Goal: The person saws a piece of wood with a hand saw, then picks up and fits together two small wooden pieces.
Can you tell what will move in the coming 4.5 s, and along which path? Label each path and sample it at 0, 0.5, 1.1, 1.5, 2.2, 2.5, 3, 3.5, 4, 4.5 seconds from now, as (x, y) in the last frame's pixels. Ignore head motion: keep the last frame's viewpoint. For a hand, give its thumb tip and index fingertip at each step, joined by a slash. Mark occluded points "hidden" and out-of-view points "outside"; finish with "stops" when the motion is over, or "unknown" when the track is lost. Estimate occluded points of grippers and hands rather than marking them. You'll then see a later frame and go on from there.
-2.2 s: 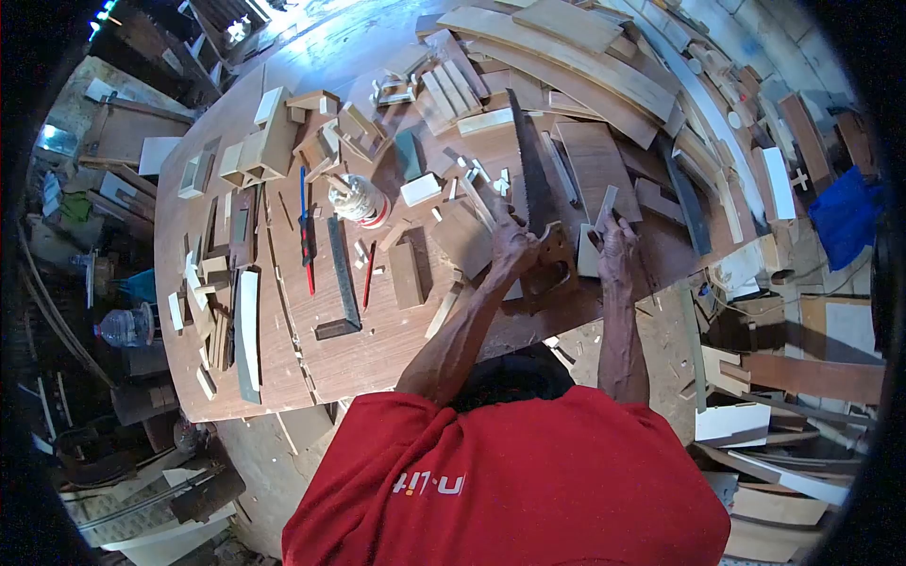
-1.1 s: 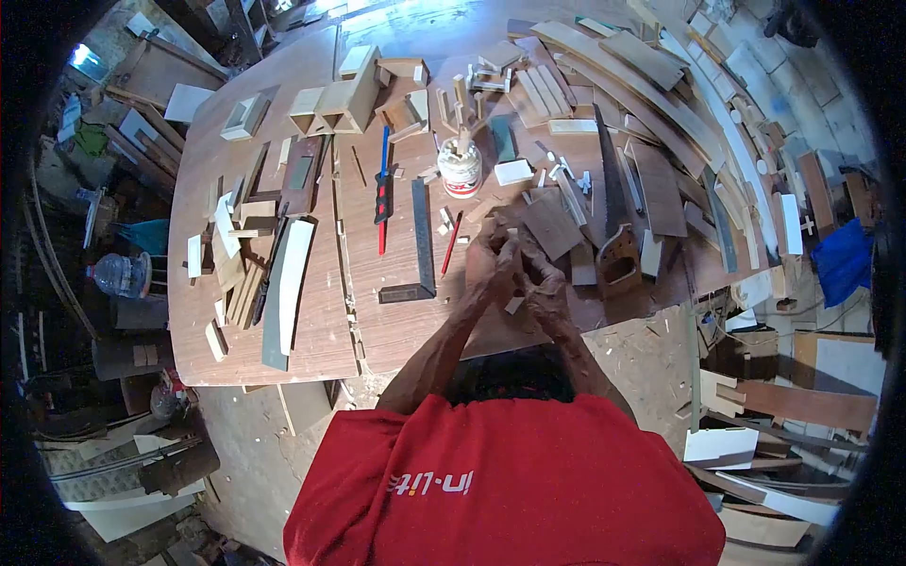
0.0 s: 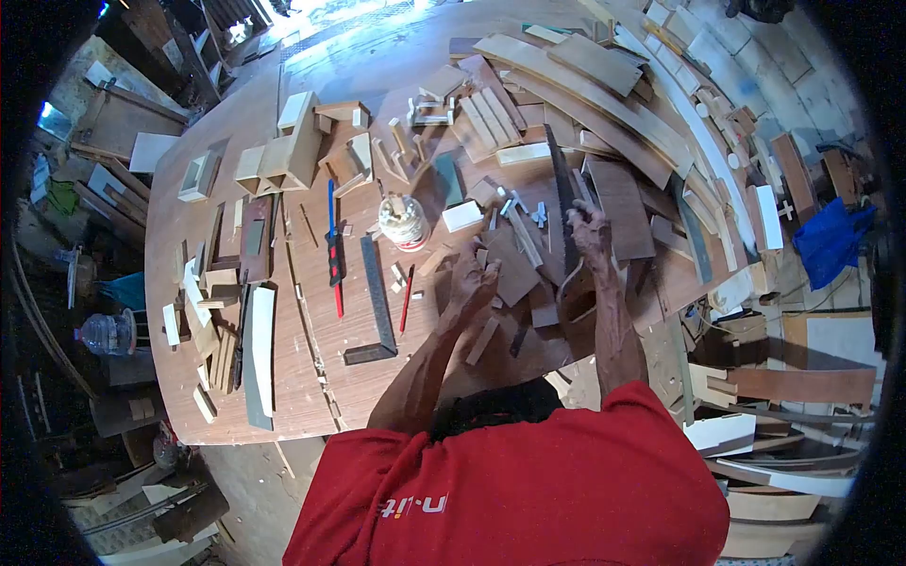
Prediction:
long wide wooden slat: (583, 191) (583, 191) (589, 188) (579, 178) (519, 288) (503, 294) (503, 299) (603, 233) stops
pair of thin wooden strips: (524, 238) (524, 238) (524, 238) (524, 238) (524, 238) (524, 238) (524, 238) (524, 238) (527, 232) (497, 281)
small flat wooden piece: (480, 259) (538, 229) (538, 227) (526, 241) (473, 281) (480, 301) (483, 311) (475, 288) stops
left hand: (497, 260)/(485, 250) (548, 231)/(538, 224) (550, 230)/(544, 227) (542, 240)/(536, 240) (495, 276)/(490, 271) (501, 303)/(494, 288) (497, 313)/(492, 302) (489, 294)/(483, 284) (492, 293)/(489, 295) (486, 294)/(496, 292)
right hand: (571, 210)/(572, 202) (591, 152)/(588, 130) (579, 164)/(572, 154) (574, 208)/(568, 186) (515, 326)/(531, 304) (504, 335)/(512, 318) (509, 334)/(510, 330) (607, 254)/(607, 256) (536, 252)/(543, 247) (511, 317)/(505, 304)

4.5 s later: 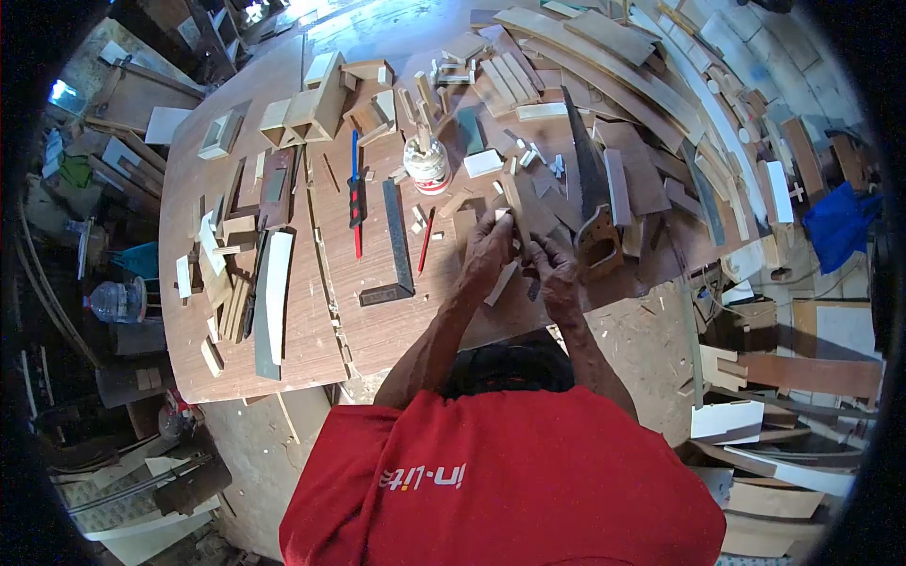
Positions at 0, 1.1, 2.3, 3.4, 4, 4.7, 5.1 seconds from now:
pair of thin wooden strips: (518, 212) (512, 253) (524, 245) (516, 253) (512, 253) (514, 249) (529, 258)
small flat wooden piece: (501, 218) (501, 258) (522, 265) (513, 257) (509, 256) (500, 275) (465, 227)
left hand: (508, 221)/(517, 221) (504, 252)/(520, 257) (530, 271)/(529, 259) (513, 246)/(532, 257) (512, 249)/(526, 257) (514, 260)/(521, 255) (477, 236)/(467, 221)
right hand: (531, 246)/(525, 236) (526, 289)/(521, 267) (527, 301)/(536, 274) (530, 299)/(531, 274) (531, 295)/(528, 278) (533, 286)/(537, 265) (568, 266)/(571, 251)

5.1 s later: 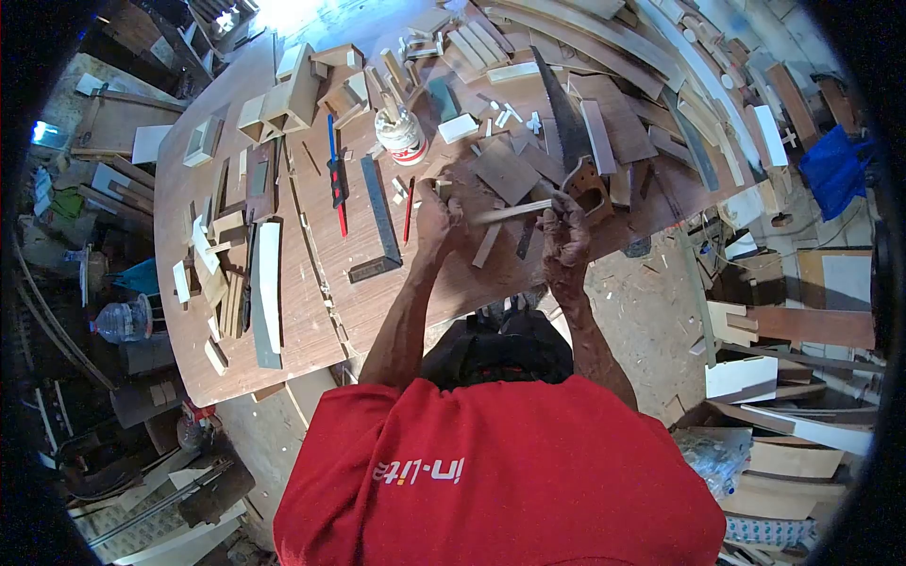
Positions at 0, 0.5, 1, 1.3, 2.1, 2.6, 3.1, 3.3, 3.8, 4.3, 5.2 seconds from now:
pair of thin wooden strips: (510, 212) (528, 226) (526, 224) (514, 229) (506, 242) (496, 265) (464, 282) (458, 285) (455, 291) stops
small dark saw blade: (646, 183) (646, 183) (646, 183) (646, 183) (655, 210) (653, 233) (569, 258) (528, 270) (496, 288) (500, 291) (490, 289)
left hand: (455, 196)/(444, 183) (455, 205)/(445, 174) (522, 233)/(523, 217) (510, 234)/(507, 223) (504, 250)/(504, 241) (500, 264)/(499, 251) (473, 289)/(474, 278) (470, 289)/(470, 280) (470, 292)/(466, 284) stops
right hand: (548, 212)/(550, 197) (546, 210)/(550, 197) (558, 209)/(556, 203) (646, 190)/(648, 194) (651, 225)/(657, 232) (648, 245)/(649, 242) (567, 274)/(563, 270) (531, 288)/(530, 286) (506, 303)/(505, 297) (506, 304)/(504, 301) (498, 304)/(499, 291)

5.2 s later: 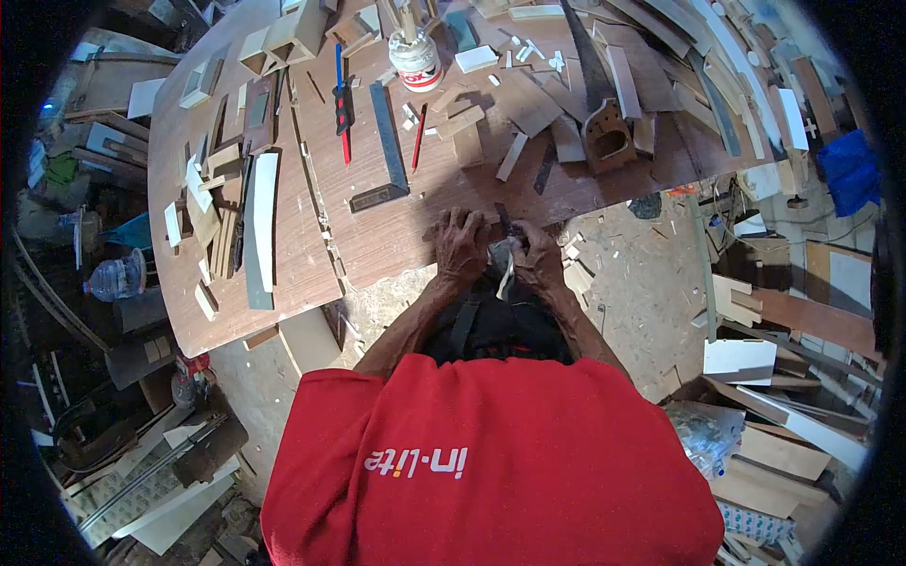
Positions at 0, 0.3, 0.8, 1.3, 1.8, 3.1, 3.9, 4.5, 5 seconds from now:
left hand: (487, 226)/(480, 219) (488, 225)/(482, 223) (485, 224)/(482, 206) (485, 223)/(481, 212) (483, 221)/(480, 212) (505, 211)/(511, 218) (496, 215)/(504, 207) (507, 216)/(511, 213) (499, 213)/(508, 210)
right hand: (513, 238)/(515, 225) (514, 239)/(514, 223) (516, 231)/(515, 218) (514, 236)/(510, 215) (505, 229)/(504, 204) (529, 219)/(520, 243) (527, 229)/(523, 227) (522, 240)/(518, 226) (527, 232)/(521, 227)

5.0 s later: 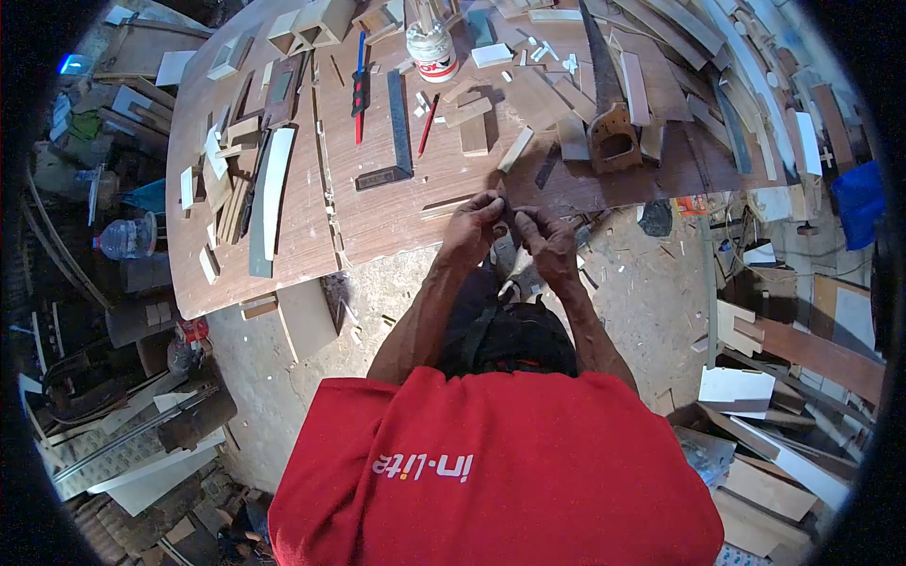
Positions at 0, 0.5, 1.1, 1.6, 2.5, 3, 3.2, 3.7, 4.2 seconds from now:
small dark saw blade: (508, 211) (515, 205) (522, 198) (511, 203) (497, 201) (495, 199) (501, 204) stops
left hand: (495, 200)/(505, 198) (494, 201)/(505, 200) (490, 199)/(477, 184) (480, 206)/(478, 194) stops

